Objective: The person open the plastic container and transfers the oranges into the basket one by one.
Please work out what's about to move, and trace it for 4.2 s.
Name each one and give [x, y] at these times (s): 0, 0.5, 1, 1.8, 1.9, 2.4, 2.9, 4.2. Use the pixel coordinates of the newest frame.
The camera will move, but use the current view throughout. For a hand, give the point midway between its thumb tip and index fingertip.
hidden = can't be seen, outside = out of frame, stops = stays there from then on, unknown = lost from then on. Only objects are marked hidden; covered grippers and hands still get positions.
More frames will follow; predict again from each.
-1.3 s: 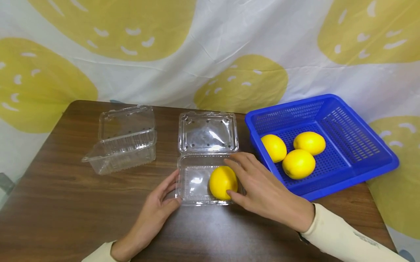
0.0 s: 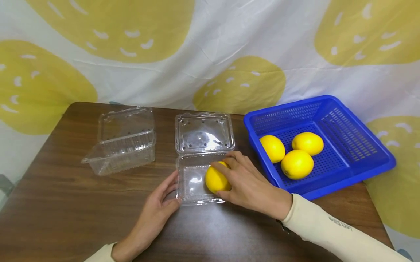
yellow-orange citrus fruit: [219, 178] [221, 179] [223, 177] [231, 164] [233, 159] [246, 144] [263, 132] [289, 124]
right hand: [216, 176] [218, 176] [221, 175] [228, 161] [230, 157] [243, 142] [258, 130] [283, 121]

